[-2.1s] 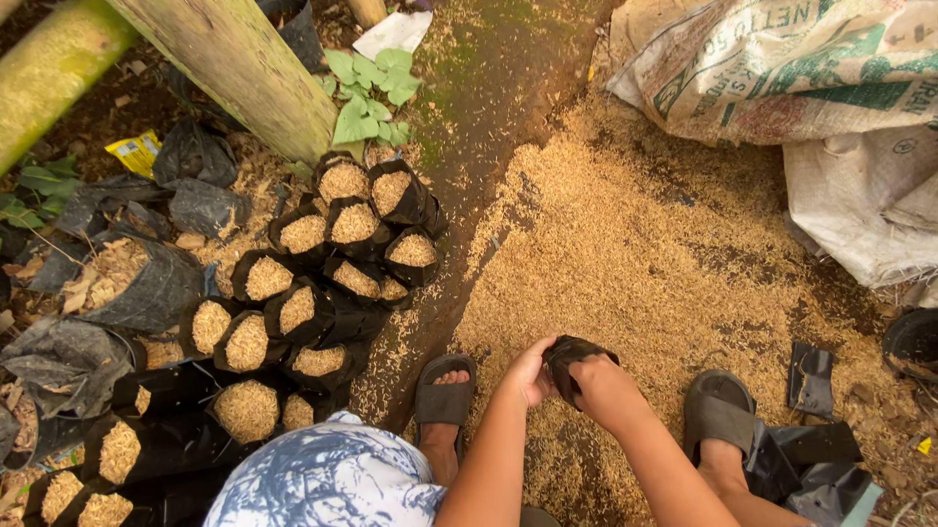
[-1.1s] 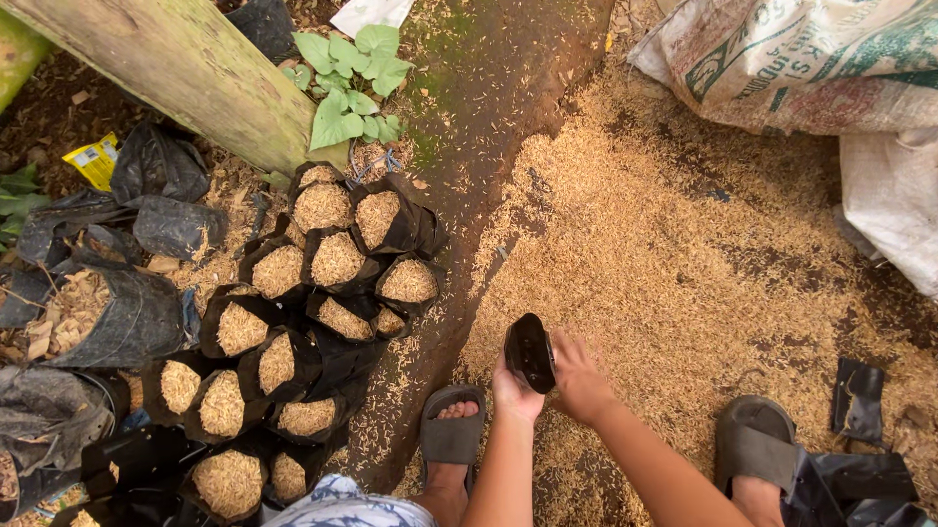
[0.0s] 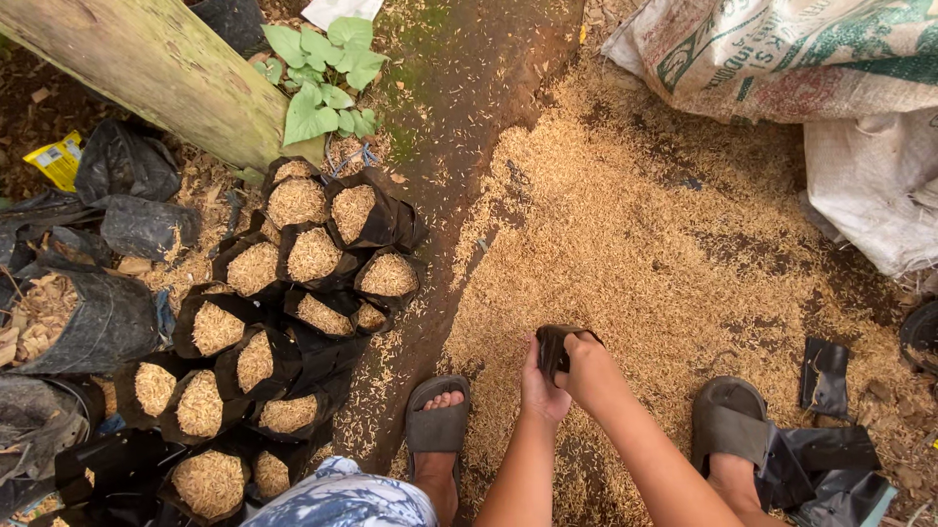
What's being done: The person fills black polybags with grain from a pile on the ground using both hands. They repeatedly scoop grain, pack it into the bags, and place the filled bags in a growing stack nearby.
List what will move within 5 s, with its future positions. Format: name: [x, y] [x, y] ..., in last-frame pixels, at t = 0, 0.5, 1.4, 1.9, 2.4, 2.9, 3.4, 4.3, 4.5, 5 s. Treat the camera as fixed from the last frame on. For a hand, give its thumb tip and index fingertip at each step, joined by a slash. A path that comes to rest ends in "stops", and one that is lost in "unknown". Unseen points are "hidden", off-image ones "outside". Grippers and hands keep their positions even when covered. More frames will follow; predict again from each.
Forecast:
open black polybag: [561, 353] [547, 334] [561, 342] [566, 348] [548, 335] [548, 347] [565, 360] [593, 374] [577, 355] [591, 367]
left hand: [528, 320]/[560, 315] [513, 312]/[537, 299] [516, 327]/[545, 315] [527, 324]/[556, 313] [522, 326]/[542, 319] [511, 321]/[534, 314] [524, 336]/[556, 321] [568, 344]/[601, 341] [559, 342]/[592, 348] [566, 350]/[596, 353]
right hand: [562, 379]/[570, 358] [621, 283]/[642, 253] [591, 342]/[587, 303] [580, 369]/[566, 346] [588, 381]/[613, 322] [609, 355]/[604, 329] [588, 378]/[574, 353] [613, 348]/[607, 325] [608, 386]/[596, 361] [607, 375]/[609, 348]

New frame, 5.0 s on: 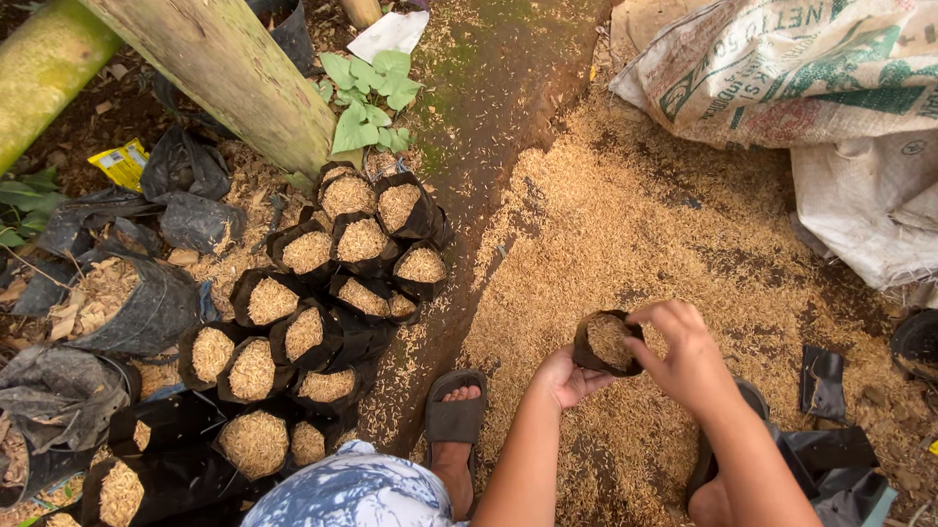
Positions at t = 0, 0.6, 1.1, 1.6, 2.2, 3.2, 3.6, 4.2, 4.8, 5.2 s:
open black polybag: [608, 343] [658, 333] [628, 358] [595, 339] [545, 321] [591, 346] [611, 359] [563, 337] [567, 355] [567, 360]
left hand: [585, 329]/[612, 334] [632, 326]/[647, 326] [587, 308]/[629, 326] [553, 300]/[594, 310] [503, 302]/[538, 296] [549, 307]/[591, 308] [575, 307]/[612, 323] [490, 327]/[540, 302] [497, 324]/[550, 320] [498, 328]/[548, 330]
right hand: [623, 346]/[625, 323] [690, 316]/[677, 307] [657, 332]/[646, 317] [638, 339]/[619, 326] [575, 390]/[568, 355] [604, 345]/[598, 334] [625, 334]/[618, 310] [605, 345]/[603, 328] [610, 362]/[580, 359] [613, 366]/[589, 361]

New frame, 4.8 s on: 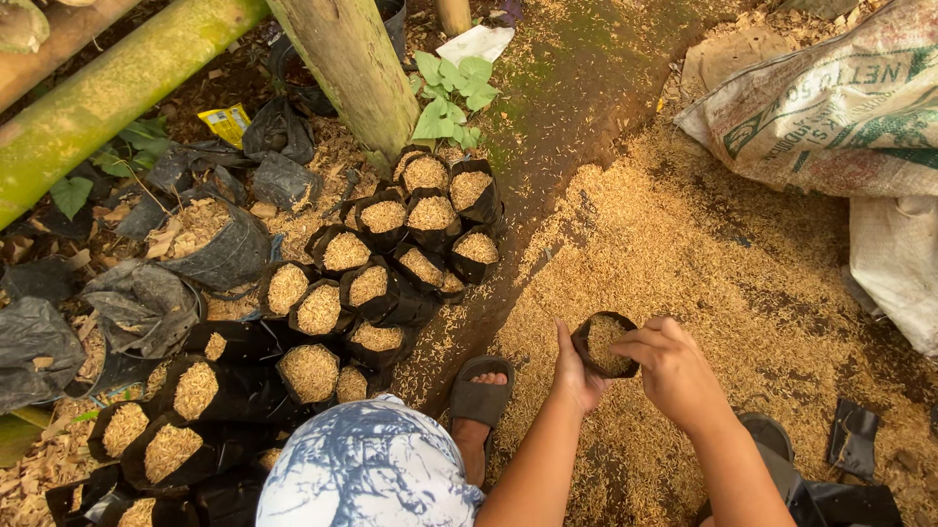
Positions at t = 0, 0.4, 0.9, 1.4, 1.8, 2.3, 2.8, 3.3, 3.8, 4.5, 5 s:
open black polybag: [607, 344] [605, 349] [604, 338] [589, 302] [363, 319] outside outside outside outside hidden hidden
left hand: [548, 301]/[593, 312] [549, 304]/[591, 320] [542, 305]/[585, 313] [568, 269]/[531, 260] [318, 361]/[303, 303] outside outside outside outside [680, 250]/[671, 233] [595, 206]/[591, 179]
right hand: [647, 356]/[618, 349] [649, 361]/[627, 354] [629, 330]/[627, 303] [623, 274]/[604, 258] [368, 262]/[340, 249] outside outside outside outside [755, 263]/[751, 243] [705, 246]/[717, 226]

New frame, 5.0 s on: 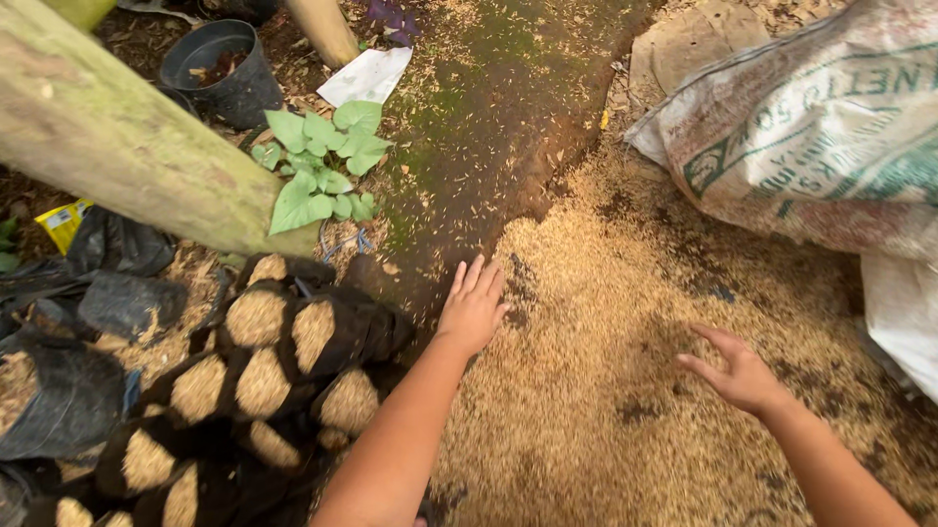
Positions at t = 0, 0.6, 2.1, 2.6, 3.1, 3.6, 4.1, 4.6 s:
left hand: [516, 302]/[508, 263] [546, 256]/[537, 224] [529, 299]/[521, 267] [530, 299]/[522, 270] [526, 297]/[520, 268] [532, 308]/[526, 279] [580, 435]/[571, 401] [559, 347]/[548, 305]
right hand: [665, 352]/[681, 310] [534, 246]/[550, 203] [585, 251]/[600, 213] [593, 296]/[603, 268] [568, 171]/[579, 145] [575, 387]/[569, 348] [649, 367]/[631, 336] [779, 333]/[837, 300]

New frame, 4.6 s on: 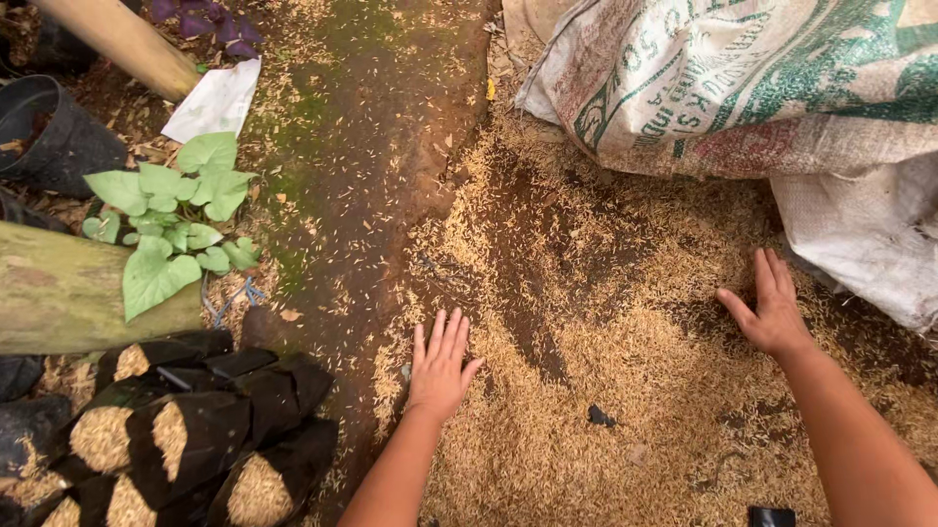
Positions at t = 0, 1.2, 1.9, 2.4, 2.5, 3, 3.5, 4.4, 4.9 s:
flat folded black polybag: [771, 517] [771, 517] [771, 517] [771, 517] [771, 517] [771, 517] outside hidden hidden
left hand: [488, 352]/[468, 309] [537, 503]/[521, 463] outside/[539, 521] outside outside outside/[518, 524] outside/[484, 485] [527, 484]/[495, 443] [534, 489]/[499, 448]
right hand: [700, 281]/[750, 231] [604, 494]/[594, 456] outside outside outside outside [856, 494]/[913, 476] [902, 420]/[936, 382] [757, 468]/[795, 460]

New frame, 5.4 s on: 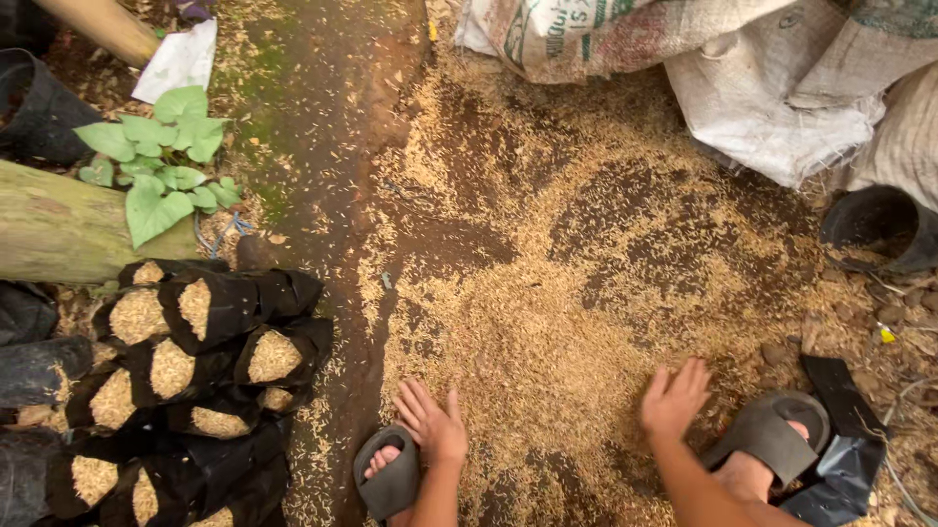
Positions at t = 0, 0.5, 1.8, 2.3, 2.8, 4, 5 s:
left hand: [453, 374]/[406, 362] [496, 343]/[499, 328] [422, 383]/[423, 364] [399, 379]/[375, 360] [464, 356]/[415, 352] [461, 363]/[508, 346] [545, 398]/[516, 371]
right hand: [660, 351]/[699, 341] [544, 395]/[530, 366] [475, 432]/[470, 419] [475, 405]/[447, 378] [577, 382]/[622, 386] [526, 400]/[516, 332] [696, 435]/[767, 418]

